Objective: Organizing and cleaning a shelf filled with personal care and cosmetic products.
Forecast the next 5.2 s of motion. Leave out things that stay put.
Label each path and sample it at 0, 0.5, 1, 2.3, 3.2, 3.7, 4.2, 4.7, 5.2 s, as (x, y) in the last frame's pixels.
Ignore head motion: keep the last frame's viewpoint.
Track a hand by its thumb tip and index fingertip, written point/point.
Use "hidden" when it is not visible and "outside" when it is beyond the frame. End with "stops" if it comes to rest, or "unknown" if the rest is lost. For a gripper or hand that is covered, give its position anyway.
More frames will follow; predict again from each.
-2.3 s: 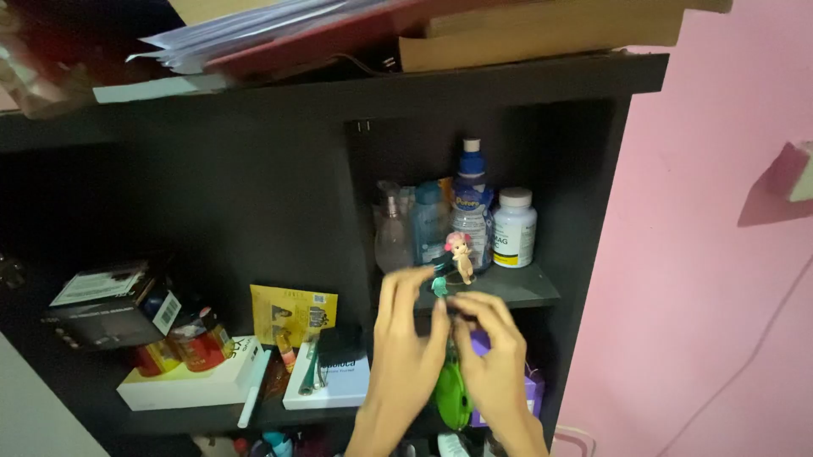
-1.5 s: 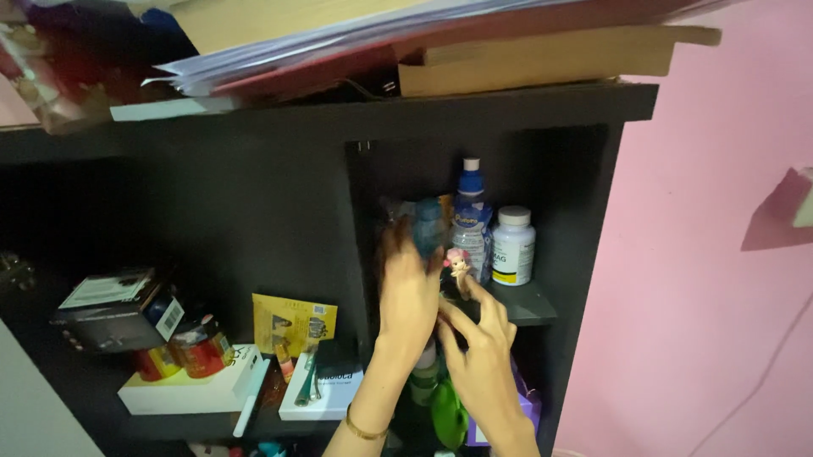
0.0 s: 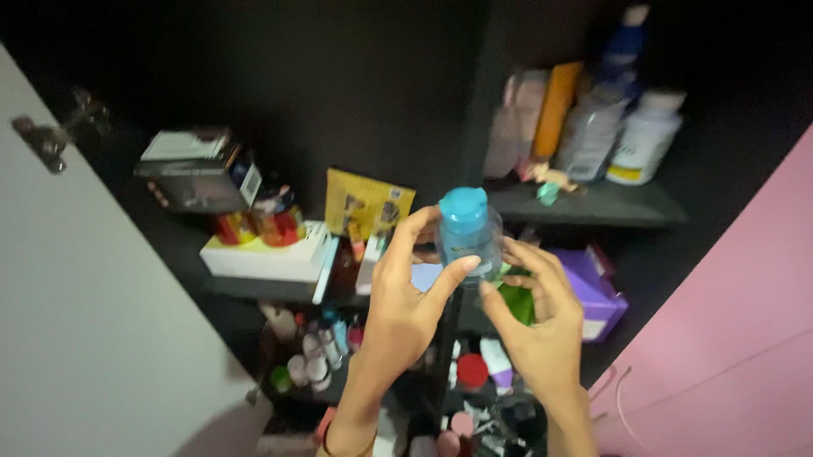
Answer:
blue translucent bottle: (467, 236) (383, 346) (387, 384) (408, 357) (410, 366) stops
white supplement bottle: (644, 141) (644, 141) (644, 141) (644, 141) (644, 141) (644, 141) (644, 141) (644, 141) (652, 118)
left hand: (473, 263)/(440, 212) (385, 361)/(373, 325) (389, 399)/(384, 373) (408, 374)/(399, 355) (420, 385)/(422, 374) (461, 363)/(459, 338) (518, 311)/(510, 284) (556, 277)/(549, 239) (629, 242)/(623, 195)
right hand: (483, 288)/(507, 240) (393, 373)/(410, 345) (388, 404)/(408, 386) (406, 382)/(425, 373) (429, 406)/(432, 398) (464, 377)/(466, 357) (540, 271)/(536, 252) (670, 149)/(709, 88) (672, 139)/(710, 74)

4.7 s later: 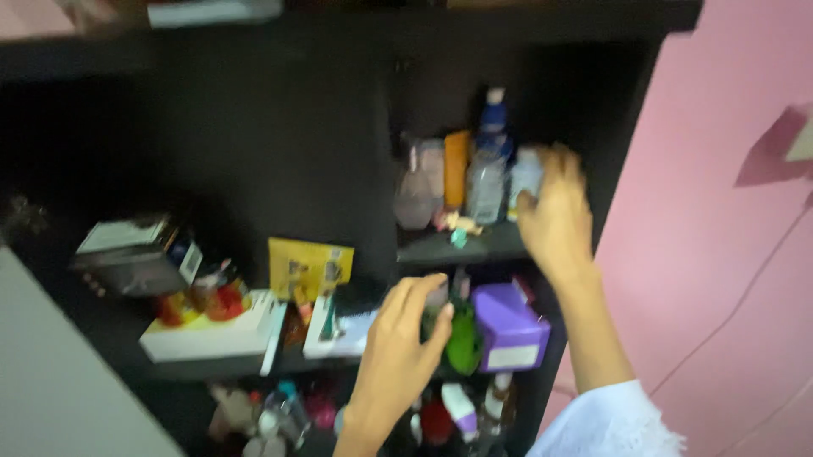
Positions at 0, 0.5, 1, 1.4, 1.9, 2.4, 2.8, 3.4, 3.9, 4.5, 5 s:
white supplement bottle: (525, 182) (523, 169) (537, 176) (542, 203) (480, 325) (376, 395) (324, 441) outside outside (313, 448) (313, 454)
left hand: (447, 313)/(437, 281) (500, 275)/(490, 237) (496, 267)/(486, 232) (501, 275)/(493, 235) (469, 358)/(447, 292) (360, 430)/(332, 370) outside/(281, 419) outside outside outside/(292, 441) outside/(297, 445)
right hand: (526, 195)/(540, 148) (526, 187)/(537, 139) (525, 184)/(553, 160) (530, 213)/(564, 198) (469, 339)/(507, 335) (348, 418)/(375, 388) outside/(309, 429) outside outside/(305, 455) (290, 446)/(303, 426) (293, 454)/(307, 431)

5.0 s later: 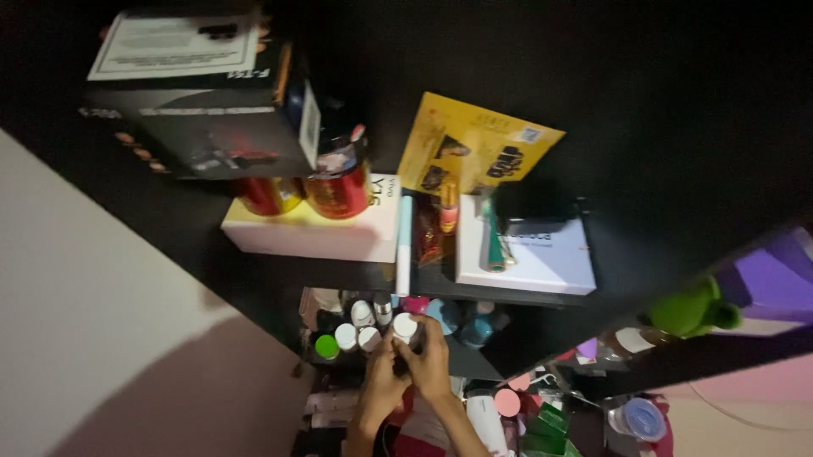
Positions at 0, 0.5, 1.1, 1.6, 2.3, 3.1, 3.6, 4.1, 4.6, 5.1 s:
frosted perfume bottle: outside outside outside outside outside outside outside outside outside (724, 420)
left hand: (414, 368)/(395, 324) (446, 397)/(402, 323) (565, 414)/(542, 346) (739, 441)/(738, 370) outside outside/(792, 214) outside/(806, 222) outside outside outside/(709, 419)
right hand: (400, 339)/(415, 319) (456, 355)/(458, 341) (626, 399)/(623, 374) outside outside outside outside outside outside outside/(754, 403)

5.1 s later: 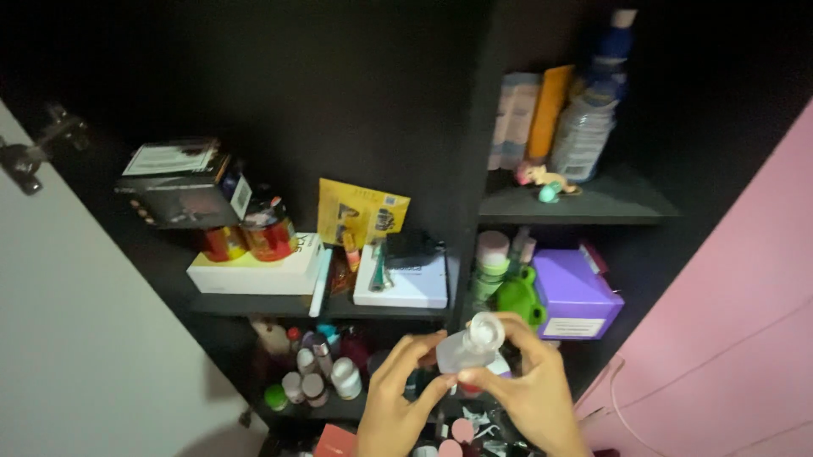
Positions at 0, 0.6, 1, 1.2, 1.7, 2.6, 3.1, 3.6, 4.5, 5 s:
frosted perfume bottle: (467, 349) (383, 420) (377, 426) (383, 427) (398, 422) (407, 403) (430, 406) (437, 401) (434, 384) (434, 384)
left hand: (454, 381)/(442, 340) (368, 445)/(362, 406) (367, 443)/(366, 416) (371, 439)/(371, 416) (385, 428)/(386, 407) (378, 414)/(379, 392) (407, 421)/(417, 399) (413, 421)/(423, 396) (419, 419)/(425, 386) (418, 410)/(417, 398)
right hand: (462, 376)/(476, 331) (375, 441)/(387, 409) (367, 445)/(383, 422) (379, 444)/(393, 421) (396, 432)/(410, 414) (394, 411)/(411, 412) (418, 408)/(437, 413) (428, 411)/(444, 423) (429, 411)/(441, 416) (431, 416)/(435, 412)

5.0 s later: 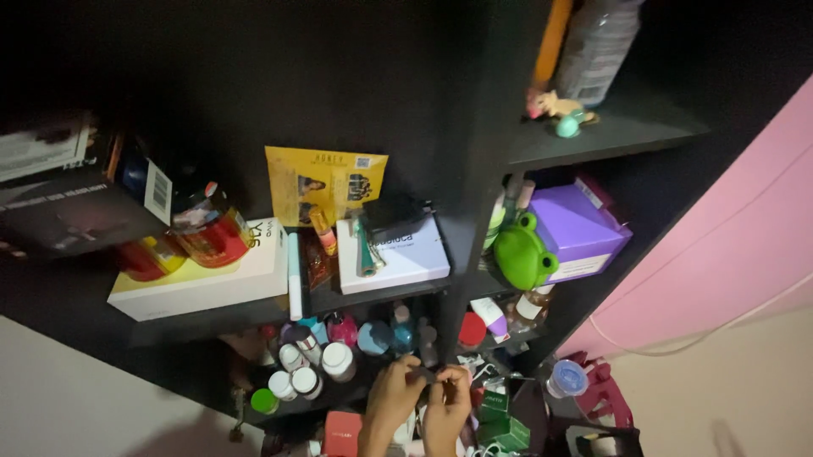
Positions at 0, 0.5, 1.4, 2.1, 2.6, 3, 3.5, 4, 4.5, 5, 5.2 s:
orange cosmetic tube: (553, 42) (553, 42) (553, 42) (553, 42) (539, 17) (521, 15) (526, 16) (540, 19) (559, 10) (616, 50) (601, 111)
left hand: (422, 378)/(417, 366) (489, 400)/(481, 375) (594, 282)/(588, 237) (567, 253)/(561, 207) (634, 192)/(621, 123) (638, 156)/(619, 77) (619, 92)/(596, 15) (646, 16)/outside (629, 23)/(616, 3) (800, 47)/outside (797, 135)/(794, 81)
right hand: (436, 380)/(440, 376) (521, 360)/(526, 358) (619, 217)/(634, 215) (641, 11)/outside (581, 0)/outside (584, 5)/outside outside outside (638, 5)/outside (810, 54)/outside (786, 137)/outside

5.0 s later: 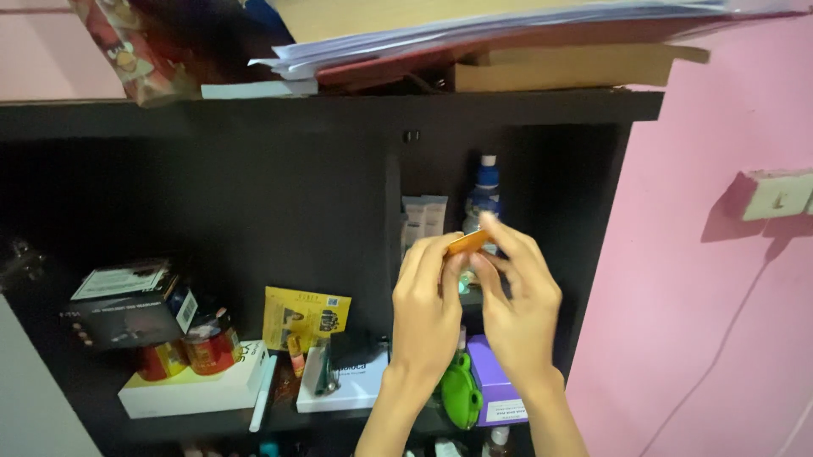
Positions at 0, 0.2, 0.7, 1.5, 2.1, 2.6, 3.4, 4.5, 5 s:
orange cosmetic tube: (467, 244) (458, 275) (370, 380) outside outside outside outside outside hidden
left hand: (458, 257)/(458, 239) (442, 289)/(445, 270) (360, 386)/(351, 375) outside outside outside outside outside outside
right hand: (475, 259)/(480, 219) (469, 291)/(492, 241) (384, 396)/(394, 343) outside outside outside outside outside outside

